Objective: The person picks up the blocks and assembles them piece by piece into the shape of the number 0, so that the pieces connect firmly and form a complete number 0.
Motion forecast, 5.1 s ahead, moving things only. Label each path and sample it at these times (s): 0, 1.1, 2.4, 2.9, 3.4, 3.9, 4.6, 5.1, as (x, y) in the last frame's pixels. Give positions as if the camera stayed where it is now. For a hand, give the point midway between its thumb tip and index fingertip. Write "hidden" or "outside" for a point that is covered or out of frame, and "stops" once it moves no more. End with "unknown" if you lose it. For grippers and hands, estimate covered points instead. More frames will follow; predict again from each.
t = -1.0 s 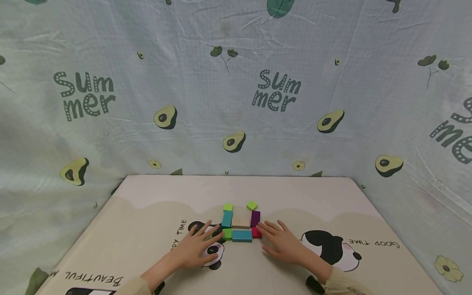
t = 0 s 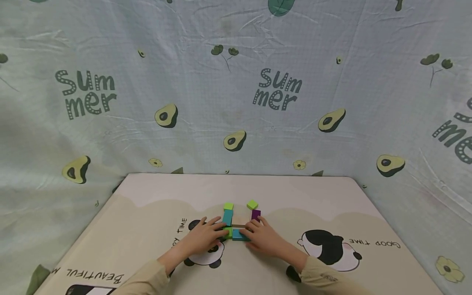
teal rectangular block: (241, 234) (242, 236) (245, 260) stops
right hand: (239, 238) (238, 239) (240, 262) (240, 267) (241, 267) (243, 268) stops

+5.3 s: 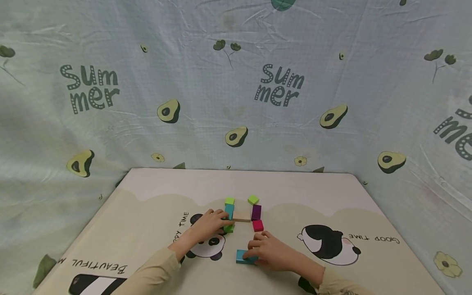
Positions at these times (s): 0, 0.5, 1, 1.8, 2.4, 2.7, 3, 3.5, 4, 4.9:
green square block: (228, 228) (227, 230) (226, 231) (222, 244) (226, 251) (227, 251) (230, 251) stops
left hand: (227, 229) (225, 230) (224, 233) (221, 242) (223, 250) (226, 252) (228, 253) (228, 251) (225, 258) (225, 258)

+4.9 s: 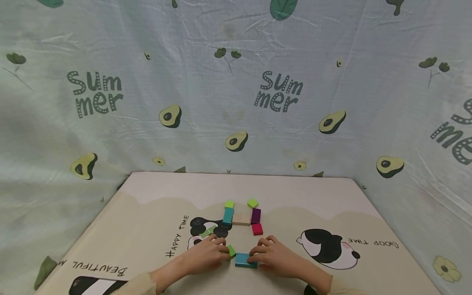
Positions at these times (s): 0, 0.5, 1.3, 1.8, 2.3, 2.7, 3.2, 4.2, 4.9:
red square block: (257, 229) (257, 229) (257, 230) (258, 232) (259, 233) (260, 236) (262, 239) (263, 252) (264, 256)
right hand: (250, 265) (255, 247) (254, 232) (254, 234) (255, 235) (256, 237) (258, 241) (259, 255) (259, 260)

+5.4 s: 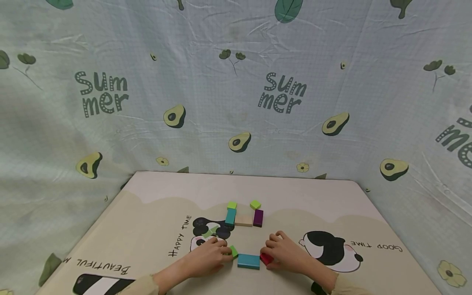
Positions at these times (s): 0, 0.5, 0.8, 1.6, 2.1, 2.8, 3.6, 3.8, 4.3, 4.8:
right hand: (260, 262) (260, 262) (260, 261) (260, 259) (259, 258) (262, 239) (259, 224) (258, 221) (254, 221) (252, 222)

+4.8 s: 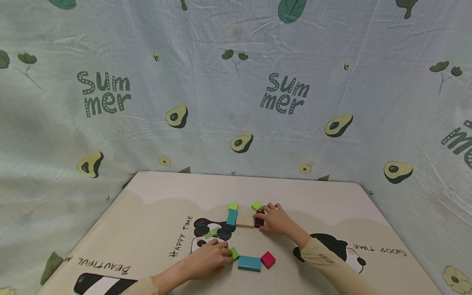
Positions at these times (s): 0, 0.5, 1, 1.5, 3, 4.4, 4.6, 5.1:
purple rectangular block: (259, 220) (259, 219) (262, 220) (267, 224) (272, 241) stops
right hand: (253, 223) (253, 223) (255, 225) (260, 228) (266, 245) stops

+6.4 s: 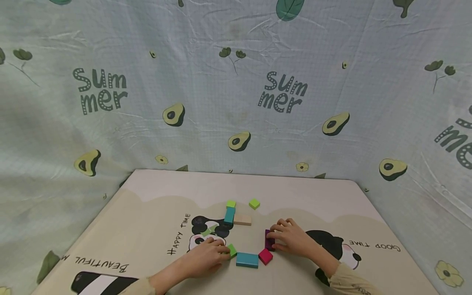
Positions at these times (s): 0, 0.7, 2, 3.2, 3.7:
left hand: (224, 262) (225, 262) (228, 228) (229, 219) (228, 219)

